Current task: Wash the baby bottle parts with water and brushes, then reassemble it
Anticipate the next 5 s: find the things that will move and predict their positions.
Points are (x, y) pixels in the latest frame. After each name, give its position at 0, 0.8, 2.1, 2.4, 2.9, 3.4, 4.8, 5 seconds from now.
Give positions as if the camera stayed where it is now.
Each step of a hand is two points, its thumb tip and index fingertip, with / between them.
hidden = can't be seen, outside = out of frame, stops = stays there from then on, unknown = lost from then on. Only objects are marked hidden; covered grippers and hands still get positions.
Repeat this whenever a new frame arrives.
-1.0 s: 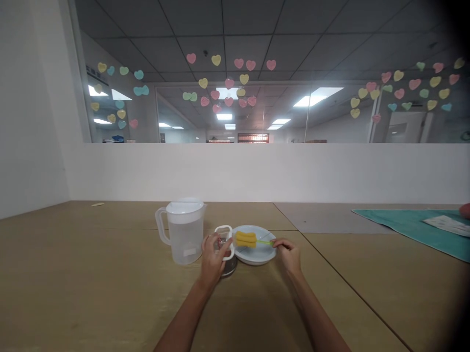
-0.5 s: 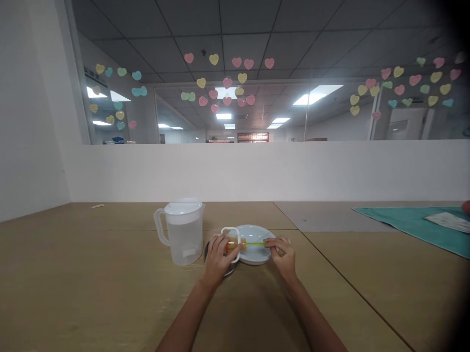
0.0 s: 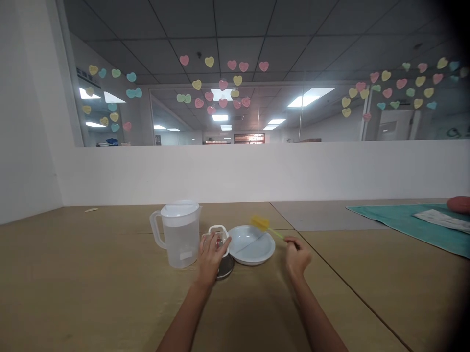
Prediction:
clear baby bottle with white handles: (216, 242) (244, 270) stops
yellow sponge brush with green handle: (272, 232) hidden (279, 270) (279, 270) (279, 270) hidden hidden hidden
thin wire straw brush: (250, 243) (250, 243) (250, 243) (250, 243) (250, 243) (244, 243) (237, 238) (237, 239)
clear bottle straw with weighted ball: hidden (216, 250) (219, 255) (222, 234) (235, 250) (235, 249) stops
left hand: (218, 246)/(231, 238) (247, 280)/(243, 255) (221, 248)/(222, 251) (218, 236)/(219, 236) (237, 250)/(242, 246) (236, 249)/(239, 250) (239, 247)/(242, 245) (238, 248)/(243, 245)
right hand: (293, 243)/(285, 240) (271, 251)/(274, 251) (282, 251)/(278, 253) (282, 250)/(279, 252) (277, 239)/(272, 235) (253, 236)/(252, 238) (258, 233)/(263, 218) (261, 233)/(273, 219)

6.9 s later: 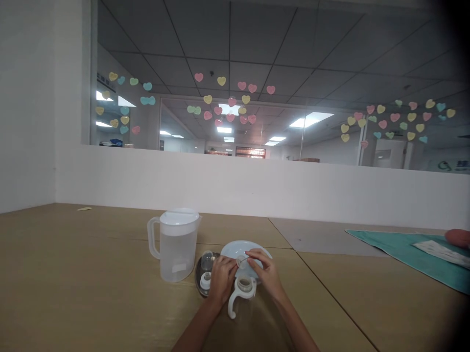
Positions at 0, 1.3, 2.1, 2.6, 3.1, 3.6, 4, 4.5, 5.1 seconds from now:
thin wire straw brush: (244, 259) (263, 263) (258, 257) (256, 258) (252, 264) (252, 264) (252, 264) hidden hidden
clear bottle straw with weighted ball: (238, 263) (235, 254) (246, 244) (246, 280) (241, 295) stops
white bottle collar with nipple: (206, 281) (206, 281) (206, 281) (206, 281) (212, 278) (209, 270) (246, 244) (261, 256) (262, 258)
left hand: (239, 263)/(245, 263) (235, 255)/(239, 252) (248, 234)/(250, 235) (248, 265)/(250, 265) (214, 262)/(220, 258) (205, 267)/(208, 268) (240, 243)/(244, 242) (257, 245)/(258, 251) (257, 251)/(262, 245)
right hand: (249, 258)/(246, 254) (273, 250)/(272, 251) (269, 254)/(265, 255) (268, 256)/(264, 258) (266, 256)/(264, 258) (266, 257)/(264, 261) (269, 254)/(268, 248) (256, 261)/(262, 246) (257, 262)/(264, 249)

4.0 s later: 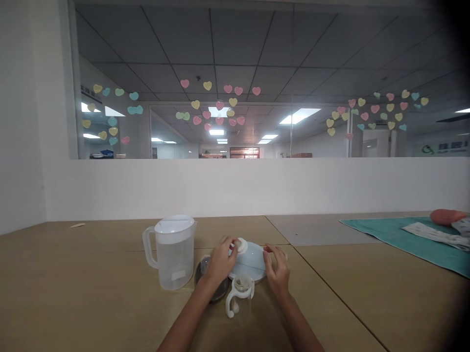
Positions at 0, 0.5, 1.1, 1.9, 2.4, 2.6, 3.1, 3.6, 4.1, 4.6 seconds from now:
clear bottle straw with weighted ball: (239, 297) (239, 297) (239, 297) (243, 285) hidden hidden hidden hidden hidden hidden
white bottle collar with nipple: (241, 245) (255, 255) (257, 257) (256, 262) (245, 276) (244, 276) (242, 281) stops
left hand: (235, 245)/(240, 243) (252, 246)/(253, 251) (252, 251)/(257, 245) (249, 297)/(246, 269) (246, 295)/(240, 262) (247, 296)/(243, 264) (248, 297)/(245, 270) stops
right hand: (265, 253)/(264, 247) (253, 261)/(257, 246) (253, 262)/(259, 248) (257, 268)/(258, 257) (247, 282)/(244, 267) (248, 281)/(244, 268) (248, 271)/(247, 274) (253, 274)/(246, 274) (256, 270)/(251, 268) (250, 285)/(243, 278)

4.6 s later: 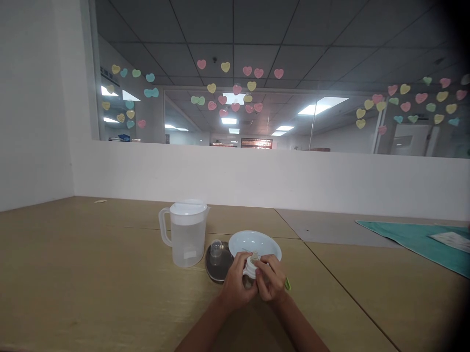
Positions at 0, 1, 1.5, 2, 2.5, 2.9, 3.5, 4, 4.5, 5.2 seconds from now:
clear dome bottle cap: (216, 250) (216, 250) (216, 250) (216, 250) (216, 250) (216, 250) (217, 249) (218, 250) (243, 254) (252, 255)
left hand: (256, 280)/(256, 258) (256, 282)/(256, 257) (255, 282)/(250, 257) (254, 282)/(256, 258) (254, 283)/(249, 246) (253, 280)/(248, 249) (221, 253)/(223, 243) (219, 250)/(217, 242) (239, 265)/(235, 251) (247, 266)/(248, 250)
right hand: (260, 271)/(253, 264) (268, 250)/(267, 251) (267, 266)/(260, 267) (261, 260)/(258, 258) (258, 264)/(257, 245) (250, 263)/(252, 249) (248, 265)/(252, 252) (248, 264)/(256, 246) stops

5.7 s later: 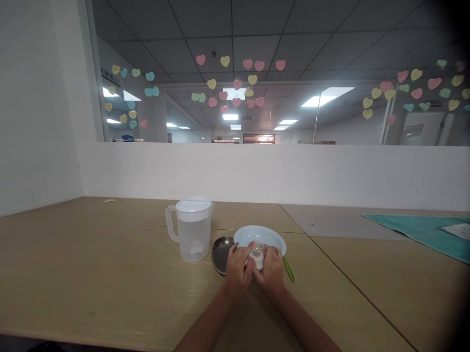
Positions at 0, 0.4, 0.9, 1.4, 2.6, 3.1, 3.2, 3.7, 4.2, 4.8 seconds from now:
clear dome bottle cap: (257, 250) (258, 250) (263, 250) (266, 252) (278, 236) (270, 245) (269, 246) hidden hidden hidden
left hand: (251, 259)/(255, 242) (259, 268)/(254, 243) (264, 271)/(253, 242) (265, 271)/(261, 249) (266, 270)/(259, 247) (264, 270)/(259, 247) (264, 270)/(259, 247) (263, 269)/(258, 246) (265, 273)/(256, 244) (266, 274)/(256, 247)
right hand: (253, 259)/(258, 247) (262, 257)/(261, 244) (262, 255)/(262, 242) (267, 262)/(272, 246) (277, 239)/(282, 229) (270, 242)/(265, 235) (271, 241)/(265, 236) (257, 259)/(259, 252) (267, 250)/(261, 242) (274, 247)/(273, 236)

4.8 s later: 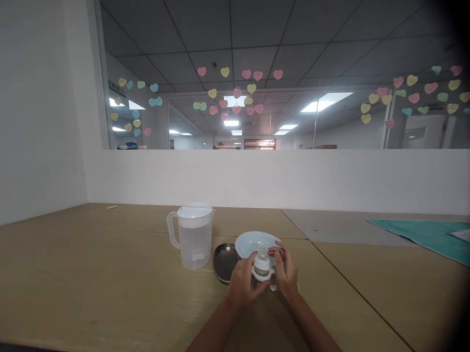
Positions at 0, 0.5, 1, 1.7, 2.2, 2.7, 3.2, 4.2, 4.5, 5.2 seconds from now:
clear bottle straw with weighted ball: hidden (265, 258) (273, 247) (282, 249) (266, 251) (267, 254) (269, 249) (264, 252) stops
white bottle collar with nipple: (262, 261) (270, 249) (287, 241) (292, 244) (277, 249) (279, 252) (280, 246) (275, 248) (274, 249) (274, 254)
left hand: (268, 282)/(258, 253) (268, 281)/(256, 251) (268, 281)/(257, 251) (268, 280)/(259, 255) (268, 280)/(261, 256) (268, 281)/(262, 258) (268, 281)/(262, 258) (268, 280)/(260, 256) (268, 280)/(256, 252) (210, 242)/(185, 241)
right hand: (275, 254)/(275, 243) (267, 250)/(267, 242) (286, 241)/(292, 240) (288, 242)/(299, 243) (272, 249)/(280, 246) (272, 250)/(277, 247) (277, 245)/(283, 242) (273, 249)/(275, 240) (277, 252)/(267, 240) (272, 253)/(273, 239)

